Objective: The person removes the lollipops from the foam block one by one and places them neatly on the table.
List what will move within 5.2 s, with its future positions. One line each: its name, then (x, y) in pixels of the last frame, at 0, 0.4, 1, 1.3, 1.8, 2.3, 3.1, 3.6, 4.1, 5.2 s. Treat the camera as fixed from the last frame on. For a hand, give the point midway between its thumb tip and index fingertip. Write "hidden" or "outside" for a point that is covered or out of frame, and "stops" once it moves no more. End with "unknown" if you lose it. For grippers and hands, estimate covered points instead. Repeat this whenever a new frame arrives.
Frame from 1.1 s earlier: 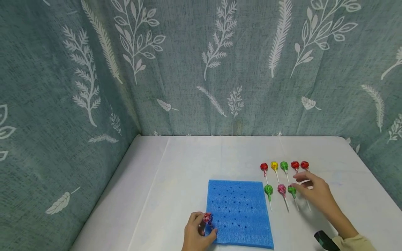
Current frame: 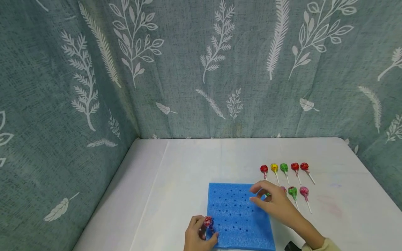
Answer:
purple lollipop: (209, 222) (209, 222) (209, 222) (209, 222) (209, 222) (209, 222) (204, 229) (204, 229) (210, 213) (241, 198)
right hand: (244, 195) (233, 199) (218, 208) (214, 211) (207, 216) (203, 219) (196, 228) (196, 227) (202, 212) (233, 198)

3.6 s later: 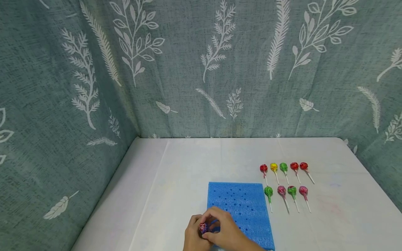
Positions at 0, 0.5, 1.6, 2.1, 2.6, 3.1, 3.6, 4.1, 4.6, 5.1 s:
purple lollipop: (204, 228) (210, 212) (241, 197) (250, 195) (257, 195) (267, 192) (276, 191) (286, 189) (295, 189) (303, 189)
right hand: (196, 225) (202, 211) (233, 196) (242, 195) (249, 193) (259, 191) (268, 189) (276, 187) (286, 186) (294, 186)

